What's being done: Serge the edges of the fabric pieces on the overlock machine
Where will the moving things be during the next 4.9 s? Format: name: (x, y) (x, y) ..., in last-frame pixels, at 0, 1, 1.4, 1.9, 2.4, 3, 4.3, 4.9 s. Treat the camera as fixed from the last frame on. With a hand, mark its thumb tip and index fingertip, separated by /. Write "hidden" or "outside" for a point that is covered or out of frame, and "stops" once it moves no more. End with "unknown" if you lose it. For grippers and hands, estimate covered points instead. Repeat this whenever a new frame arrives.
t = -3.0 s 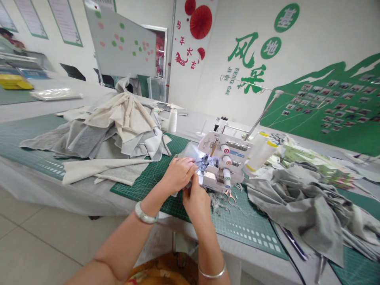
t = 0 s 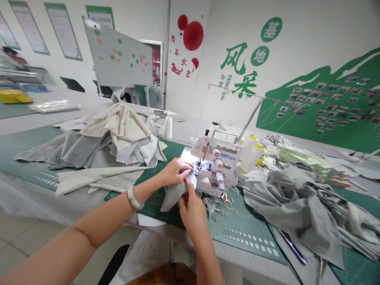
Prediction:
light grey fabric piece: (175, 192) (176, 199) (177, 193) (176, 187) (177, 187) (178, 195) (177, 200) (177, 201)
left hand: (190, 173)/(194, 175) (190, 181)/(192, 179) (189, 168)/(190, 170) (206, 135)/(206, 142) (208, 142)/(205, 146) (187, 173)/(190, 172) (189, 181)/(195, 175) (189, 181)/(195, 176)
right hand: (183, 197)/(184, 179) (188, 193)/(187, 184) (190, 190)/(187, 183) (190, 191)/(188, 183) (190, 191)/(188, 182) (190, 193)/(188, 183) stops

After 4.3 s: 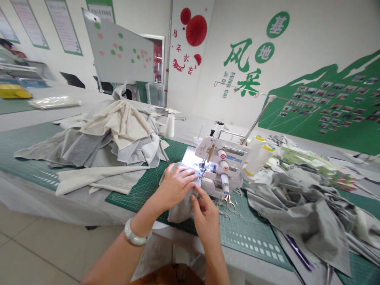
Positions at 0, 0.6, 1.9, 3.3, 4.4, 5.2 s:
light grey fabric piece: (181, 203) (181, 203) (183, 201) (187, 168) (187, 165) (187, 161)
right hand: (194, 197)/(192, 186) (193, 197)/(192, 186) (194, 195)/(192, 184) (196, 193)/(194, 182) (190, 194)/(189, 183) (187, 193)/(191, 178)

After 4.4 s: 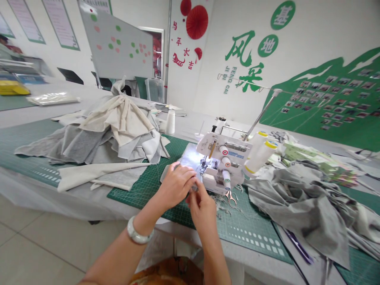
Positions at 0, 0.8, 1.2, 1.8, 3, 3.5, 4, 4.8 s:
light grey fabric piece: (188, 162) (188, 158) (189, 157) (189, 161) (180, 195) (181, 194) (179, 199) (180, 212)
left hand: (193, 177)/(198, 175) (192, 176)/(195, 170) (192, 175)/(193, 168) (178, 180)/(185, 169) (209, 134)/(205, 139) (214, 135)/(213, 138) (204, 129)/(205, 137) (195, 186)/(203, 183)
right hand: (192, 190)/(191, 179) (189, 189)/(193, 174) (190, 189)/(192, 173) (191, 188)/(195, 173) (199, 195)/(195, 177) (198, 195)/(196, 176) (198, 194)/(196, 177) (197, 196)/(194, 186)

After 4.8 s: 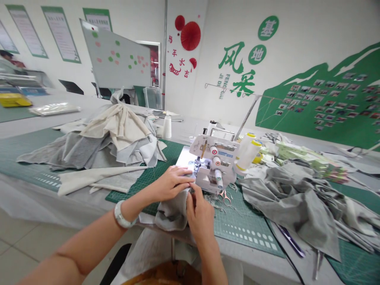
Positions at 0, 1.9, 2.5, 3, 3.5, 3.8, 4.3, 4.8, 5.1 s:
light grey fabric piece: (174, 209) (175, 198) (176, 207) (174, 208) (174, 208) (175, 208) (174, 208) (177, 207) (177, 206)

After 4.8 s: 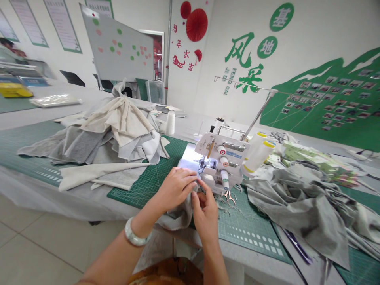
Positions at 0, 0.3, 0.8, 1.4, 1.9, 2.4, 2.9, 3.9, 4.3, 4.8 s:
light grey fabric piece: (181, 209) (181, 208) (182, 204) (183, 201) (185, 199) (187, 191) (188, 185) (185, 177) (183, 175) (188, 166)
left hand: (195, 183)/(200, 180) (194, 183)/(199, 178) (192, 183)/(197, 179) (193, 180)/(198, 174) (195, 184)/(200, 179) (192, 183)/(198, 180) (192, 183)/(197, 179) (165, 174)/(178, 165) (169, 171)/(179, 166) (191, 175)/(197, 173)

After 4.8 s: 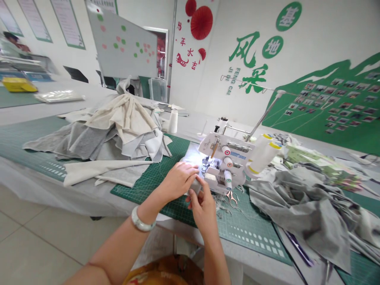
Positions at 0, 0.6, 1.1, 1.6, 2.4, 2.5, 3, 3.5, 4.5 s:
light grey fabric piece: (191, 165) (191, 161) (192, 160) (190, 160) (189, 157) (189, 157) (188, 156) (180, 165) (183, 186)
left hand: (195, 175)/(201, 172) (196, 177)/(200, 177) (195, 176)/(200, 173) (197, 181)/(203, 179) (197, 181)/(200, 173) (197, 181)/(200, 172) (195, 177)/(198, 171) (195, 184)/(198, 177) (202, 176)/(200, 165)
right hand: (192, 190)/(194, 177) (192, 191)/(194, 179) (194, 192)/(194, 179) (193, 193)/(195, 180) (194, 190)/(196, 175) (194, 189)/(196, 175) (193, 188)/(196, 173) (194, 189)/(197, 174) (233, 210)/(229, 203)

